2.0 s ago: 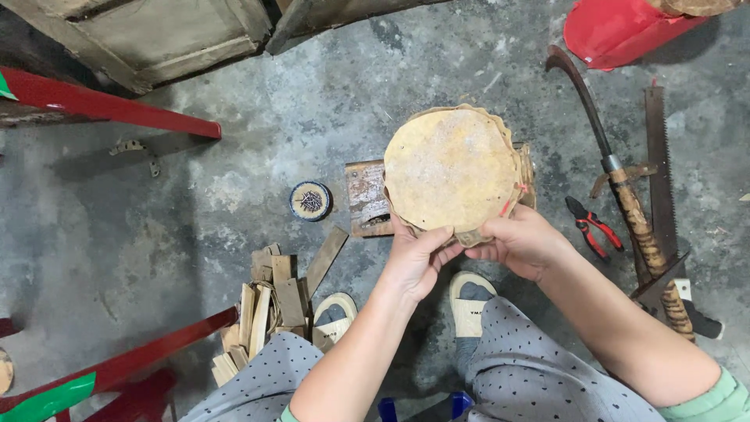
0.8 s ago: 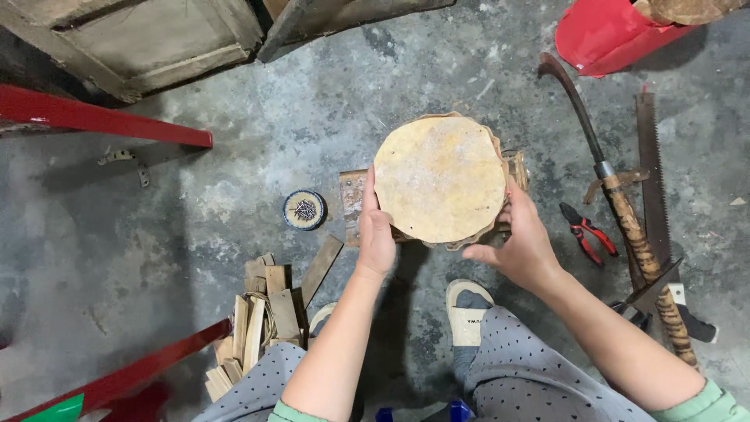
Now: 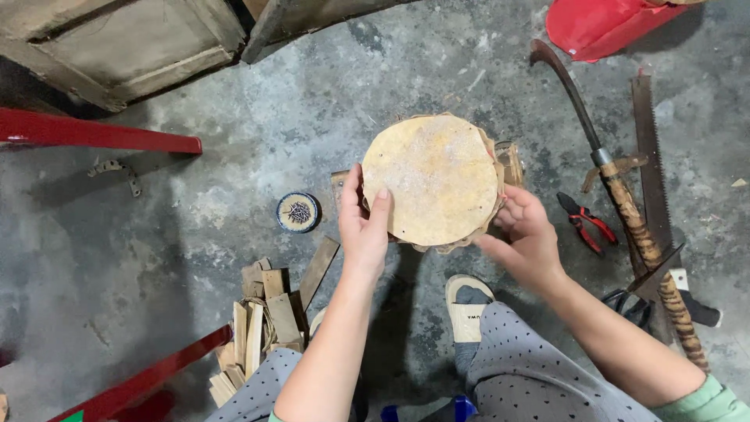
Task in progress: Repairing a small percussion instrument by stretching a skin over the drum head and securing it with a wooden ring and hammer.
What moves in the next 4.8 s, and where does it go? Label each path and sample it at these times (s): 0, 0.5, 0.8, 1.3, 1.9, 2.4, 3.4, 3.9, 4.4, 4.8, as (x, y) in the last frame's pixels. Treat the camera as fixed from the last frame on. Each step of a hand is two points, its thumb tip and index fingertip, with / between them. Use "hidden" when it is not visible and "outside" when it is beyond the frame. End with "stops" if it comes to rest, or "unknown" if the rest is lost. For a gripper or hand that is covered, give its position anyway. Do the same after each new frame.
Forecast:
small red drum with skin head: (432, 182) (432, 181) (430, 177) (429, 176) (428, 178) (430, 184) (427, 181) (426, 181) (441, 167) (431, 224)
left hand: (384, 194)/(356, 168) (443, 278)/(386, 198) (474, 250)/(463, 240) (463, 240)/(452, 243) (455, 238)/(449, 243) (428, 263)/(356, 192) (404, 219)/(361, 184) (424, 256)/(382, 193) (404, 183)/(368, 149) (403, 185)/(377, 163)
right hand: (469, 241)/(500, 183) (480, 237)/(507, 187) (490, 223)/(505, 191) (500, 211)/(499, 195) (492, 213)/(494, 192) (473, 230)/(494, 164) (463, 252)/(496, 151) (456, 260)/(481, 152) (437, 170)/(473, 85) (429, 172)/(455, 146)

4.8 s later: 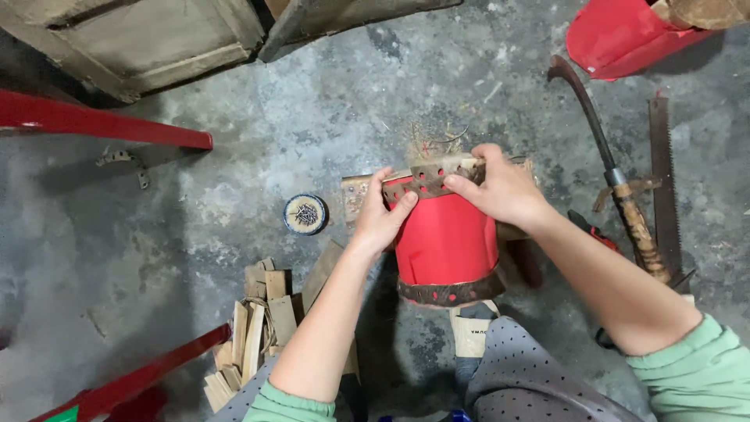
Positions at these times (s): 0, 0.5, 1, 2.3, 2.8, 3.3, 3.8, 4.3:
small red drum with skin head: (445, 232) (455, 232) stops
left hand: (419, 191)/(393, 167) (442, 200)/(433, 165) (447, 184)/(437, 161) (435, 184)/(440, 163) (437, 184)/(434, 160) (439, 188)/(426, 155) (302, 220)/(299, 215) (309, 217)/(306, 218)
right hand: (447, 180)/(474, 155) (462, 198)/(464, 148) (468, 183)/(473, 153) (461, 181)/(456, 147) (448, 184)/(444, 154) (449, 185)/(444, 157) (458, 179)/(453, 155) (461, 179)/(457, 156)

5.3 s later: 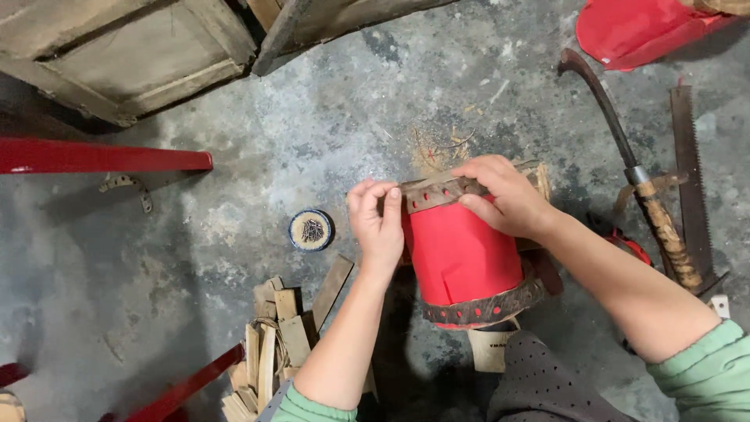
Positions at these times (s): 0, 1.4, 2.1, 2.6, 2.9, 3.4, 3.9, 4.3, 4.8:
small red drum with skin head: (464, 250) (477, 256) (477, 257) (475, 246) stops
rusty claw hammer with wooden handle: (659, 185) (659, 185) (659, 185) (659, 185) (659, 185) (659, 185) (659, 185) (680, 271) (665, 232)
long curved sickle with striped wooden handle: (643, 188) (643, 188) (643, 188) (643, 188) (643, 188) (643, 188) (643, 188) (655, 204) (652, 199)
black-handled scissors: (628, 346) (628, 346) (628, 346) (628, 346) (628, 346) (706, 318) (666, 327) (678, 333) (678, 333)
left hand: (393, 191)/(394, 192) (440, 189)/(441, 190) (448, 196)/(448, 193) (444, 194)/(445, 192) (441, 193)/(444, 193) stops
right hand: (461, 199)/(456, 174) (454, 199)/(453, 171) (466, 196)/(464, 153) (632, 245)/(637, 250) (641, 265)/(644, 270) (661, 323)/(684, 338) (600, 317)/(618, 308) (662, 312)/(694, 296) (650, 255)/(677, 245)

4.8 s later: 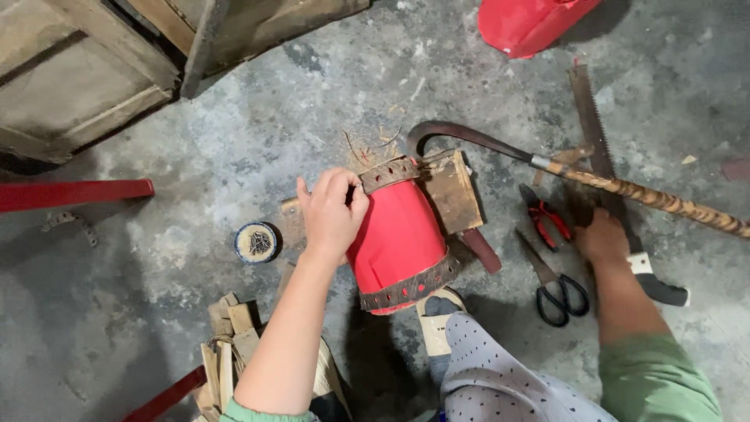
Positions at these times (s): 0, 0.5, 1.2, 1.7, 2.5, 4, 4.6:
small red drum with skin head: (397, 237) (395, 236) (400, 237) (400, 236) (397, 234) (382, 245) (383, 245)
rusty claw hammer with wooden handle: (582, 202) (586, 227) (586, 227) (586, 227) (584, 195) (456, 203) (454, 205)
long curved sickle with striped wooden handle: (568, 172) (563, 173) (523, 200) (302, 197) stops
right hand: (578, 224)/(600, 212) (580, 194)/(601, 179) (519, 235)/(537, 233) (501, 236)/(509, 231) (579, 215)/(602, 214) (453, 216)/(469, 177) (450, 222)/(471, 194)

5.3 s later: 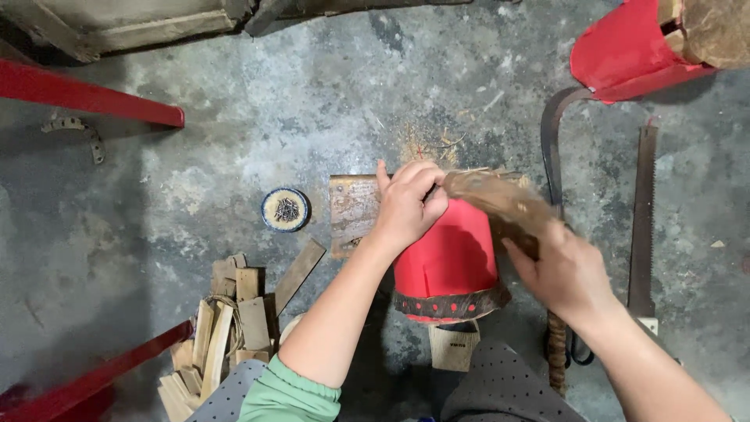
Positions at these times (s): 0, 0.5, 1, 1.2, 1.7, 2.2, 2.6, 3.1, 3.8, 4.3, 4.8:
rusty claw hammer with wooden handle: (530, 225) (541, 225) (529, 217) (531, 220) (514, 222) (519, 225) (520, 224) (525, 226) (514, 223) (530, 220) (553, 221)
left hand: (442, 193)/(441, 190) (441, 193)/(440, 193) (443, 192)/(437, 190) (442, 192)/(436, 191) (437, 192)/(435, 190) (439, 192)/(436, 192) (441, 190)/(442, 182) (440, 190)/(439, 190) (437, 191)/(437, 189) (436, 189)/(434, 190) (425, 193)/(434, 190)
right hand: (514, 246)/(527, 219) (518, 245)/(536, 213) (506, 245)/(540, 224) (508, 243)/(539, 223) (494, 247)/(528, 236) (506, 245)/(534, 227) (505, 245)/(537, 225) (507, 247)/(540, 227) (499, 244)/(530, 225) (500, 240)/(535, 234) (528, 229)/(543, 229)

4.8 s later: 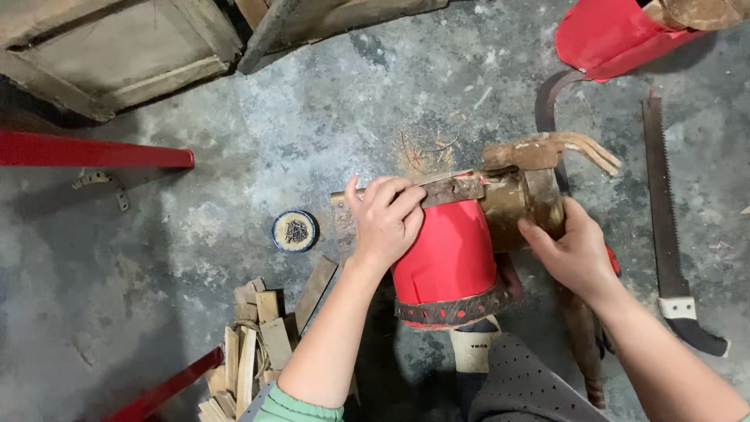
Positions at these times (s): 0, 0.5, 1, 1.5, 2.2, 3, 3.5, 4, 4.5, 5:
small red drum with skin head: (445, 251) (443, 252) (413, 265) (426, 258) (421, 255) (428, 256) stops
rusty claw hammer with wooden handle: (547, 211) (527, 222) (468, 225) (465, 209) (455, 198) (442, 202) (443, 190) (439, 192) stops
left hand: (415, 200)/(422, 197) (398, 207)/(399, 208) (341, 226)/(349, 211) (356, 198)/(371, 189) (344, 203)/(353, 189) (362, 192)/(370, 183) (356, 193)/(360, 184) (300, 236)/(291, 235) (296, 240)/(293, 236) (279, 225)/(280, 220)
right hand: (526, 222)/(543, 220) (497, 224)/(501, 219) (448, 239)/(451, 227) (445, 224)/(460, 215) (428, 215)/(455, 199) (429, 222)/(452, 208) (429, 205)/(449, 193) (429, 209)/(450, 193) stops

